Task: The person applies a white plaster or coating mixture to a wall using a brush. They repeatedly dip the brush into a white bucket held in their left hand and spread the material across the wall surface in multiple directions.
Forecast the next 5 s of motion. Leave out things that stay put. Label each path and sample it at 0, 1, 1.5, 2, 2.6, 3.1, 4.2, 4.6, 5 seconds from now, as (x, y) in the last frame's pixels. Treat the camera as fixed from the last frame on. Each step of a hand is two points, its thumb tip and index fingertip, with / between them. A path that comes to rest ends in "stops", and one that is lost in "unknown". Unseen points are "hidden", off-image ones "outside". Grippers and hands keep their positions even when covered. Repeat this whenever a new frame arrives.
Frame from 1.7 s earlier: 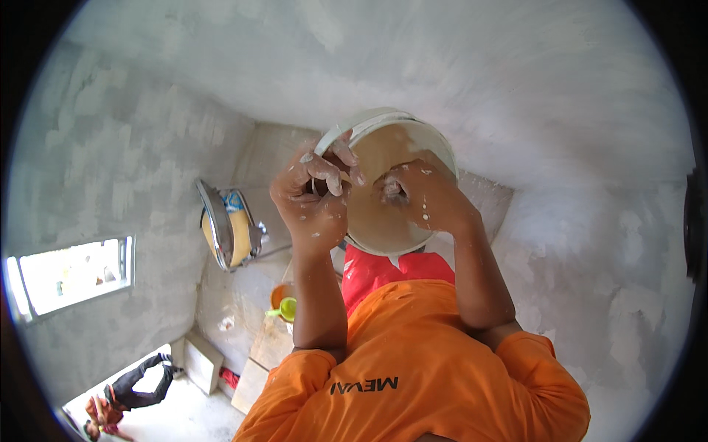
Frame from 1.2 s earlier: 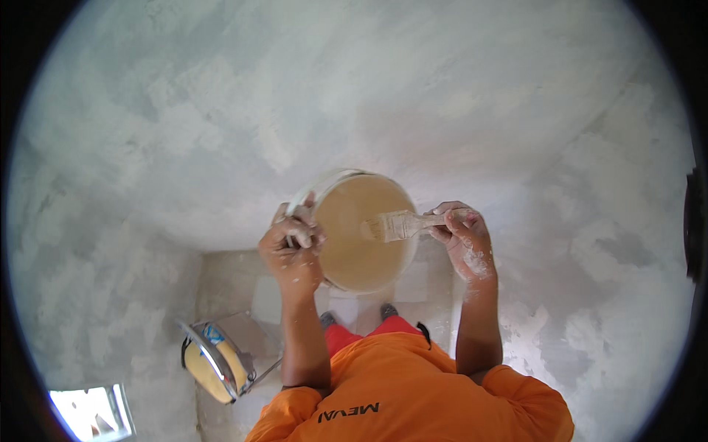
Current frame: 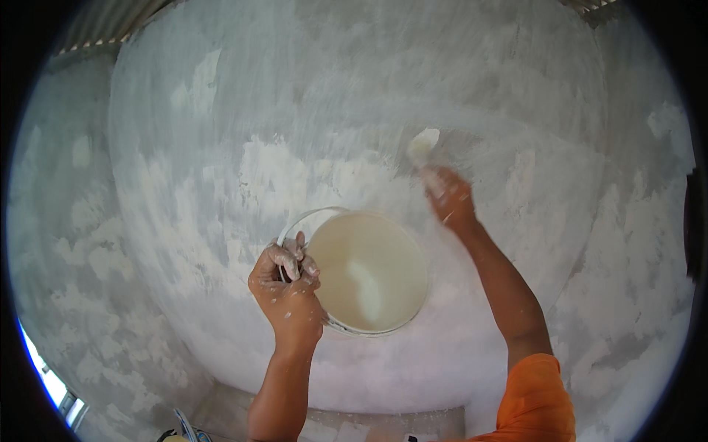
white paint bucket: (364, 273) (355, 264) (351, 264) (364, 265) (362, 274) (374, 272) (403, 269) (419, 265) (413, 262)
paint brush: (425, 156) (411, 132) (427, 108) (421, 81) (471, 68) (497, 55) (487, 57) (433, 148) (454, 92)
left hand: (306, 275)/(289, 277) (294, 272)/(278, 274) (294, 280)/(280, 277) (298, 273)/(284, 275) (297, 277)/(280, 279) (305, 278)/(288, 279) (345, 297)/(314, 295) (352, 294)/(327, 287) (353, 289)/(333, 288)
right hand: (429, 181)/(425, 168) (413, 159)/(408, 143) (418, 140)/(413, 126) (417, 104)/(419, 93) (468, 95)/(470, 83) (501, 63)/(506, 56) (496, 68)/(494, 59) (451, 158)/(444, 144) (460, 126)/(454, 113)

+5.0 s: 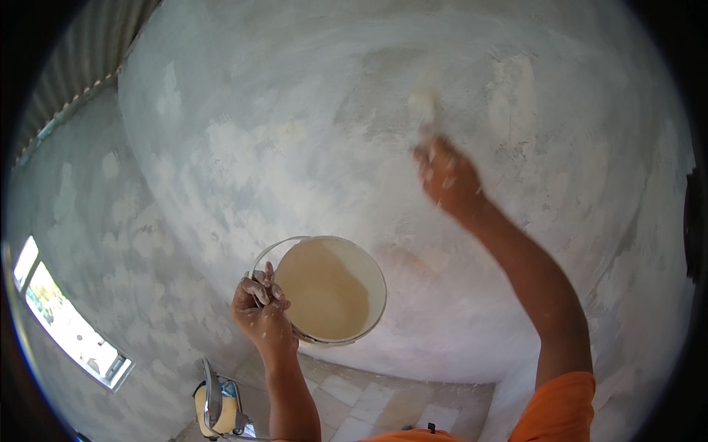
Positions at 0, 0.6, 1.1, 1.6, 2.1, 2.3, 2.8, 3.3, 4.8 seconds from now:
white paint bucket: (330, 290) (316, 315) (324, 324) (327, 331) (312, 320) (326, 311) (304, 236) (293, 224) (256, 222)
paint brush: (426, 116) (353, 308) (337, 361) (318, 348) (364, 309) (376, 285) (362, 142) (396, 63) (340, 126)
left hand: (281, 300)/(262, 301) (281, 314)/(274, 313) (287, 325)/(280, 320) (295, 329)/(289, 326) (287, 325)/(279, 324) (296, 310)/(291, 312) (267, 242)/(254, 245) (248, 225)/(234, 225) (215, 229)/(198, 234)
right hand: (427, 155)/(423, 140) (402, 308)/(397, 303) (343, 363)/(325, 355) (330, 354)/(323, 344) (396, 299)/(391, 297) (402, 282)/(399, 278) (371, 161)/(365, 152) (396, 89)/(394, 79) (344, 146)/(341, 136)

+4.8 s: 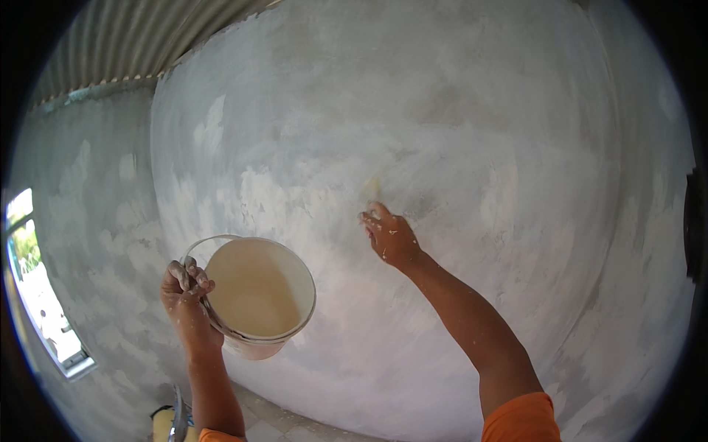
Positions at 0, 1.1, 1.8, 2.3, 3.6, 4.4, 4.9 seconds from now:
white paint bucket: (259, 292) (241, 291) (244, 295) (246, 299) (246, 310) (257, 299) (239, 301)
paint brush: (371, 197) (429, 155) (429, 228) (466, 155) (470, 149) (424, 145) (368, 193)
left hand: (207, 287)/(186, 287) (200, 279)/(177, 279) (205, 283)/(184, 279) (208, 288)/(188, 287) (201, 301)/(178, 298) (232, 298)/(210, 295) (208, 300)/(187, 298)
right hand: (371, 220)/(369, 209) (430, 163)/(431, 150) (444, 255)/(432, 247) (459, 188)/(455, 169) (476, 161)/(481, 146) (430, 163)/(436, 147) (373, 189)/(380, 188)

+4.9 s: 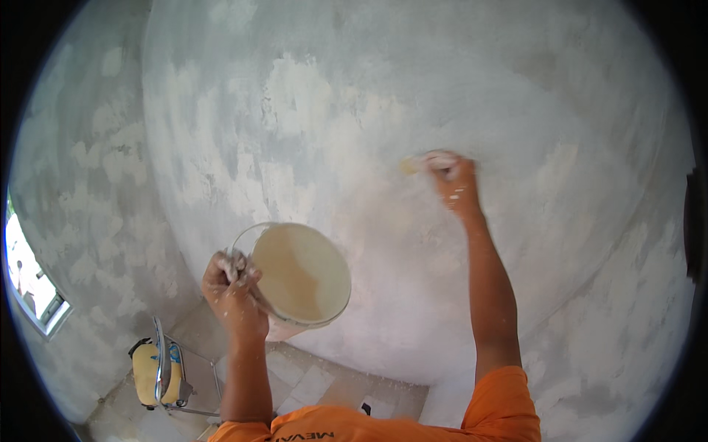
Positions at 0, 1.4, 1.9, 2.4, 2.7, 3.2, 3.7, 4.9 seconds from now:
white paint bucket: (299, 276) (276, 272) (239, 278) (174, 289) (182, 300) (258, 298) (311, 314) (293, 295)
paint brush: (423, 165) (501, 102) (363, 112) (300, 151) (399, 90) (338, 114) (533, 149) (386, 273)
left hand: (257, 274)/(233, 277) (225, 271)/(201, 275) (187, 279)/(165, 288) (154, 298)/(137, 304) (150, 301)/(132, 301) (209, 285)/(191, 280) (265, 296)/(247, 286) (258, 297)/(245, 292)
right hand: (430, 164)/(434, 163) (502, 108)/(504, 102) (370, 116)/(372, 115) (301, 169)/(300, 163) (408, 86)/(410, 86) (339, 126)/(340, 120) (513, 173)/(522, 162) (398, 275)/(397, 273)

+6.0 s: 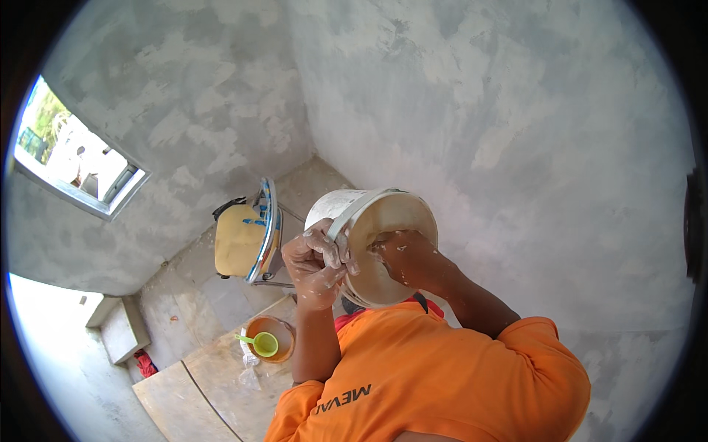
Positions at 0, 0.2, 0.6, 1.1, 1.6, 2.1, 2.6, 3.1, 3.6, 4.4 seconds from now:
white paint bucket: (378, 243) (396, 238) (458, 273) (518, 354) (501, 318) (482, 285) (482, 294) (485, 303) (481, 312) (476, 308)
paint brush: (376, 250) (384, 260) (543, 241) (607, 297) (661, 272) (654, 237) (616, 278) (631, 278) (673, 310) hidden
left hand: (351, 267)/(334, 263) (351, 260)/(333, 254) (402, 263)/(378, 252) (474, 294)/(467, 279) (450, 271)/(441, 255) (423, 262)/(404, 245) (424, 259)/(407, 242) (424, 260)/(402, 245) (427, 260)/(402, 241) (417, 248)/(396, 230)
right hand: (385, 259)/(371, 251) (393, 269)/(380, 259) (592, 271)/(585, 267) (629, 355)/(624, 342) (642, 323)/(648, 313) (618, 270)/(631, 262) (610, 281)/(617, 272) (634, 306)/(645, 297) unknown

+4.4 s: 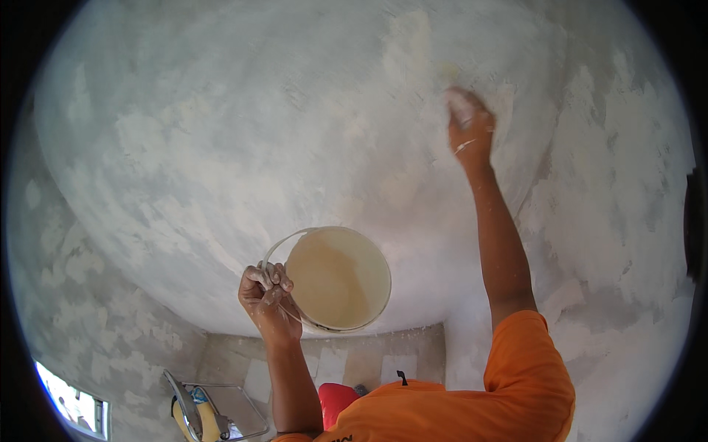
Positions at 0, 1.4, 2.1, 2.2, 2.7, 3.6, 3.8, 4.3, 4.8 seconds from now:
white paint bucket: (336, 278) (314, 304) (313, 310) (325, 305) (343, 287) (328, 265) (306, 262) (324, 280) (334, 282)
paint brush: (454, 86) (339, 298) (325, 343) (333, 320) (390, 266) (434, 142) (465, 111) (462, 95) (438, 106)
left hand: (285, 287)/(266, 287) (279, 317)/(264, 307) (273, 316)/(263, 303) (288, 310)/(279, 297) (300, 283)/(291, 266) (286, 217)/(282, 211) (278, 221)/(287, 212) (292, 197)/(313, 175) (327, 214)/(349, 182)
right hand: (454, 107)/(454, 95) (359, 296)/(352, 288) (332, 341)/(321, 340) (346, 327)/(335, 321) (437, 249)/(428, 250) (439, 147)/(440, 138) (463, 123)/(465, 112) (460, 110)/(461, 100) (452, 109)/(450, 104)

